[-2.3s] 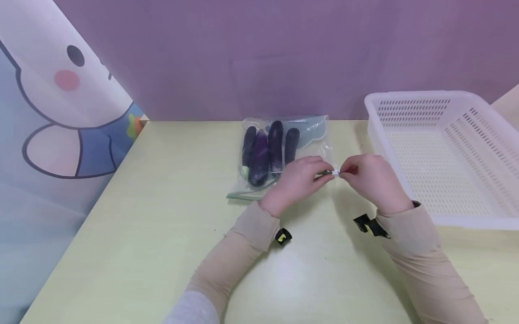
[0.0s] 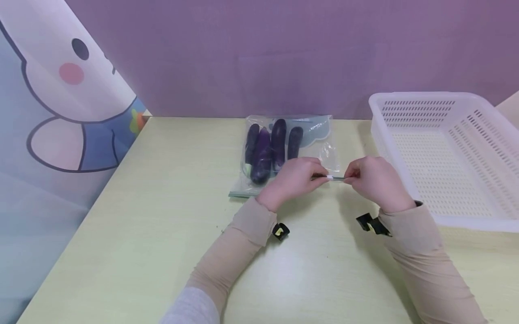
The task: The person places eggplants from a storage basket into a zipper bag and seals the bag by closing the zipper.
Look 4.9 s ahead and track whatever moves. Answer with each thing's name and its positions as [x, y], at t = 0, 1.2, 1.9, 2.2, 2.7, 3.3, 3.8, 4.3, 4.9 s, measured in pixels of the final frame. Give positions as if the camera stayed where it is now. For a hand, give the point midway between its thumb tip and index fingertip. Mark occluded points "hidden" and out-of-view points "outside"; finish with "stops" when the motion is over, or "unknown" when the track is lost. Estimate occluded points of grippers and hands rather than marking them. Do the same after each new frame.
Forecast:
left hand: [328, 179] [322, 179] [319, 181] [318, 183] [319, 189] [319, 188] [319, 190] [316, 189] [314, 188]
right hand: [344, 181] [346, 183] [345, 186] [342, 185] [337, 190] [335, 191] [338, 192] stops

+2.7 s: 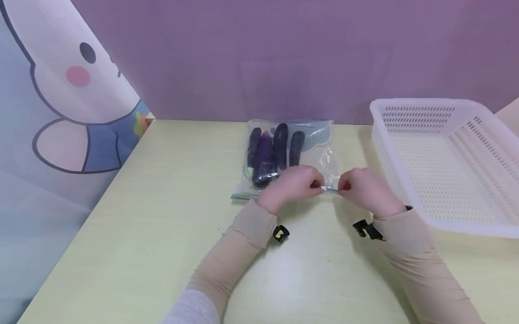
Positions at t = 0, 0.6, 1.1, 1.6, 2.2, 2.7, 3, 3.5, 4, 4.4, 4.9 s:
left hand: [320, 192] [321, 192] [320, 193] [318, 192] [316, 191] [315, 191] [314, 192] [311, 194] [307, 195] [303, 196] [299, 197]

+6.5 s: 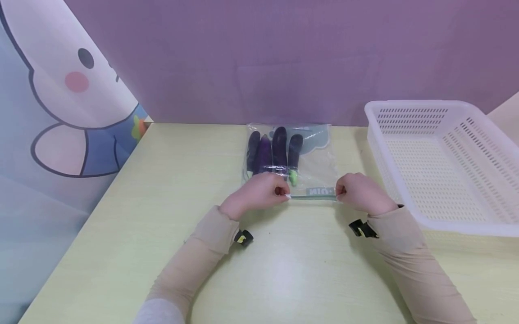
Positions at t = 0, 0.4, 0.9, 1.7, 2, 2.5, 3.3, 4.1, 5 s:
left hand: [286, 198] [284, 197] [281, 198] [274, 199] [271, 198] [267, 199] [263, 199] [258, 198] [253, 195]

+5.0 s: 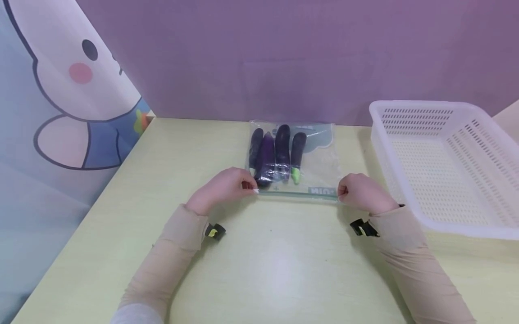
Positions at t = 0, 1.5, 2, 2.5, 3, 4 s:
left hand: [254, 193] [246, 191] [244, 190] stops

